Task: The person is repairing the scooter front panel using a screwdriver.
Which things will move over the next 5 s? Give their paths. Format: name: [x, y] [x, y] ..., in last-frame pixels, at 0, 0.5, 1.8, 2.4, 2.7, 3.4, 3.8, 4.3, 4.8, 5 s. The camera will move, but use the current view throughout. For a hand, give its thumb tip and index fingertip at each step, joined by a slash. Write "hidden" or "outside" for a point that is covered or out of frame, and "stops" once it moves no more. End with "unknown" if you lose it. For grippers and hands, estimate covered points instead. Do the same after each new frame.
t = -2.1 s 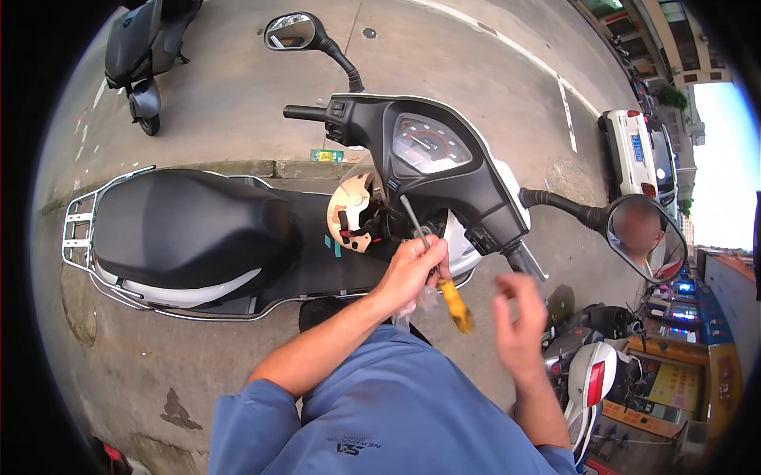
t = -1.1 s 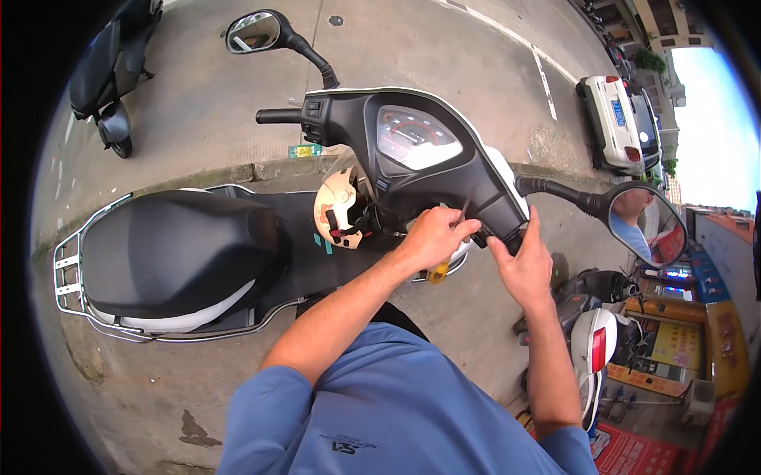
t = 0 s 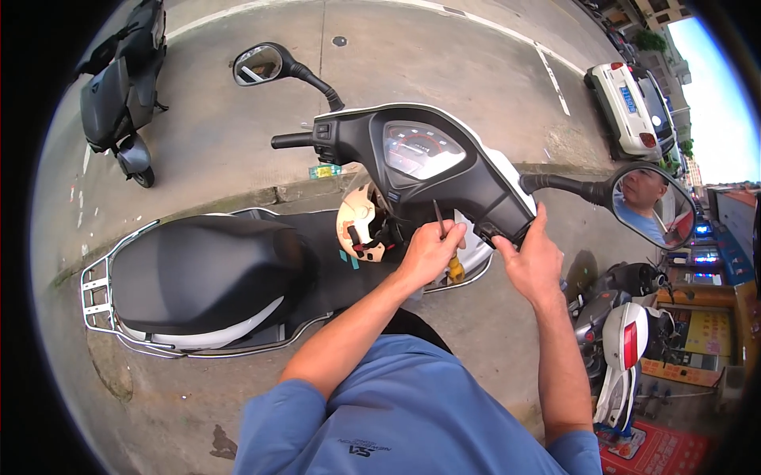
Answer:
yellow-handled screwdriver: [448, 246] [447, 244] [368, 251] [384, 259] [399, 270] [466, 257] [476, 275] [449, 266] [426, 258] hidden
small clear plastic bag: hidden hidden [355, 286] [372, 293] [386, 293] [442, 299] [432, 297] [422, 296] [413, 294] hidden
left hand: [462, 228]/[459, 248] [461, 221]/[456, 243] [361, 219]/[363, 234] [387, 232]/[386, 247] [407, 243]/[404, 258] [483, 235]/[473, 248] [496, 263]/[481, 271] [432, 245]/[419, 245] [433, 235]/[434, 249] [433, 238]/[426, 247]
right hand: [495, 241]/[543, 207] [489, 236]/[544, 206] [495, 235]/[544, 207] [491, 234]/[544, 206] [495, 236]/[543, 207] [506, 225]/[541, 207] [507, 227]/[542, 206] [519, 257]/[536, 235] [520, 254]/[536, 234] [520, 251]/[539, 225]

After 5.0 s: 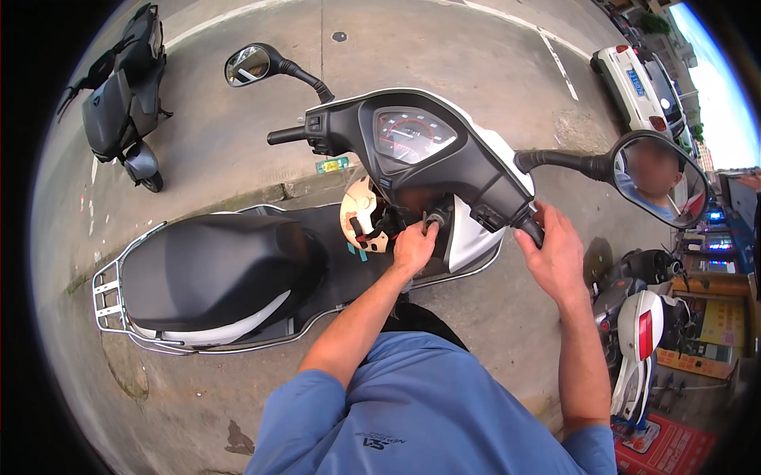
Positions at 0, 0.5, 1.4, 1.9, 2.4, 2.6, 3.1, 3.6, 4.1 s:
left hand: [435, 225]/[429, 235] [432, 231]/[427, 227] [491, 241]/[471, 236] [500, 230]/[479, 224] unknown
right hand: [521, 235]/[541, 207] [484, 219]/[546, 183] [536, 245]/[550, 231] [542, 235]/[553, 220] [542, 235]/[554, 221] [543, 239]/[555, 224] [531, 244]/[544, 226] stops

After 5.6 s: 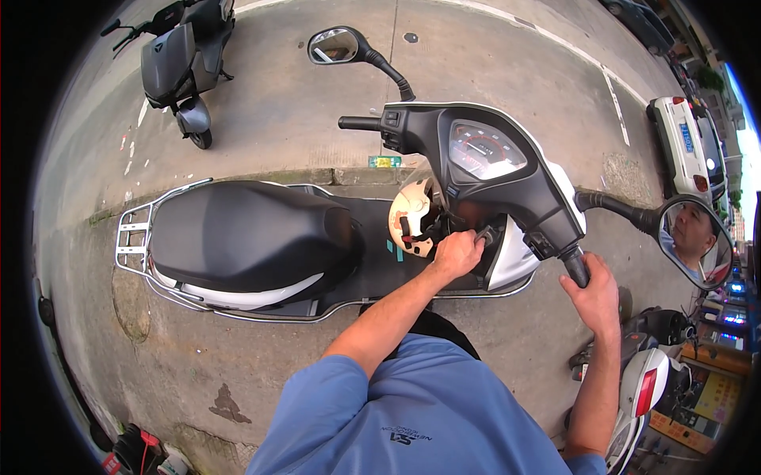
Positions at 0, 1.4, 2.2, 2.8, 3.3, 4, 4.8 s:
yellow-handled screwdriver: hidden [443, 271] [438, 322] [466, 335] [413, 382] outside outside
small clear plastic bag: hidden [420, 299] [431, 350] [474, 375] [446, 414] outside outside
left hand: [482, 240]/[471, 245] [457, 252]/[451, 259] [435, 300]/[443, 303] [472, 348]/[464, 320] [413, 401]/[412, 374] outside outside

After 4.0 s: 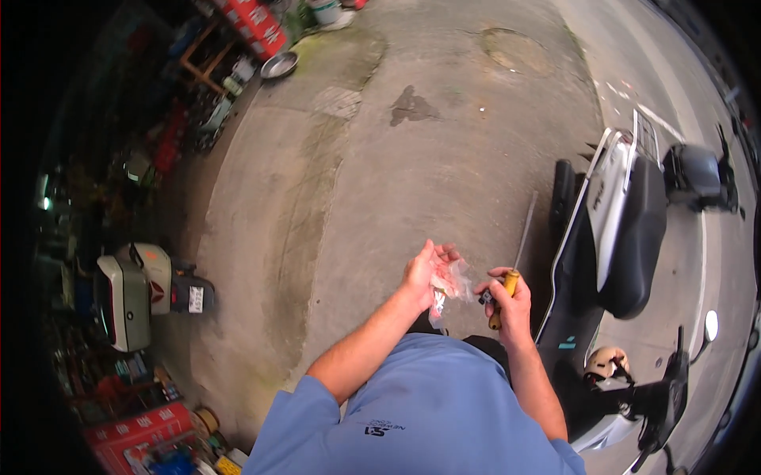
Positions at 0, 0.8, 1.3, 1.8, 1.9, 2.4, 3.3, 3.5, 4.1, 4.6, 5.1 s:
yellow-handled screwdriver: [515, 270] [298, 161] [223, 141] [174, 104] [170, 105] [153, 105] [142, 112] [138, 115] [138, 113] [135, 108] [138, 103]
small clear plastic bag: [449, 285] [297, 199] [220, 177] [165, 143] [163, 141] [148, 127] [137, 123] [136, 126] [134, 121] [132, 115] [133, 111]
small black switch part: [486, 294] [301, 181] [224, 152] [170, 117] [167, 115] [151, 109] [139, 117] [135, 120] [136, 120] [132, 116] [134, 112]
left hand: [428, 240]/[454, 247] [274, 189]/[296, 193] [217, 173]/[224, 175] [164, 141]/[167, 141] [161, 139]/[166, 139] [145, 127]/[150, 128] [136, 121]/[139, 122] [136, 123]/[138, 124] [133, 121]/[133, 122] [131, 119]/[130, 121] [131, 115]/[131, 116]
right hand: [490, 283]/[491, 272] [294, 175]/[297, 177] [221, 150]/[225, 151] [170, 113]/[172, 115] [166, 113]/[168, 115] [150, 110]/[152, 110] [139, 116]/[140, 116] [135, 119]/[136, 119] [136, 118]/[137, 117] [132, 113]/[134, 113] [134, 110]/[136, 109]

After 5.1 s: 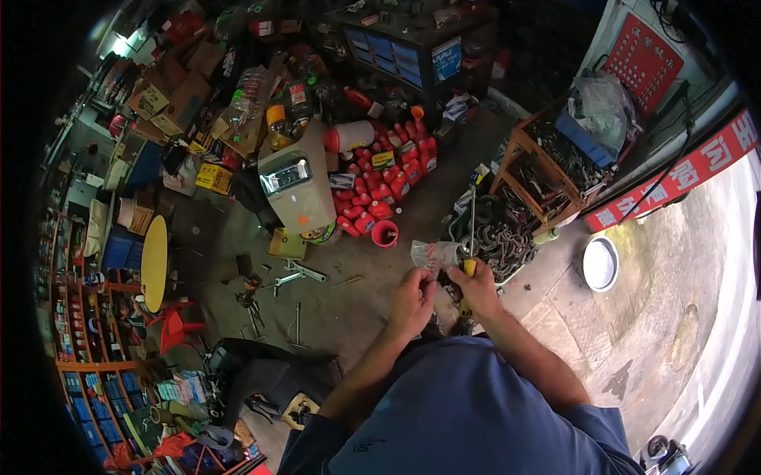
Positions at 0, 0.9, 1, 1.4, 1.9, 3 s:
yellow-handled screwdriver: [471, 256] [477, 258] [468, 262] [465, 270] [476, 271] [476, 283]
small clear plastic bag: [434, 256] [435, 252] [439, 252] [430, 259] [443, 267] [441, 278]
small black switch part: [445, 277] [451, 275] [444, 282] [448, 287] [456, 285] [453, 295]
left hand: [433, 282]/[428, 279] [430, 274]/[424, 270] [432, 277]/[426, 271] [434, 286]/[433, 280] [435, 290]/[433, 285] [444, 303]/[439, 299]
right hand: [449, 269]/[455, 273] [456, 274]/[462, 271] [453, 279]/[458, 276] [456, 285]/[455, 278] [458, 285]/[458, 285] [462, 290]/[460, 293]

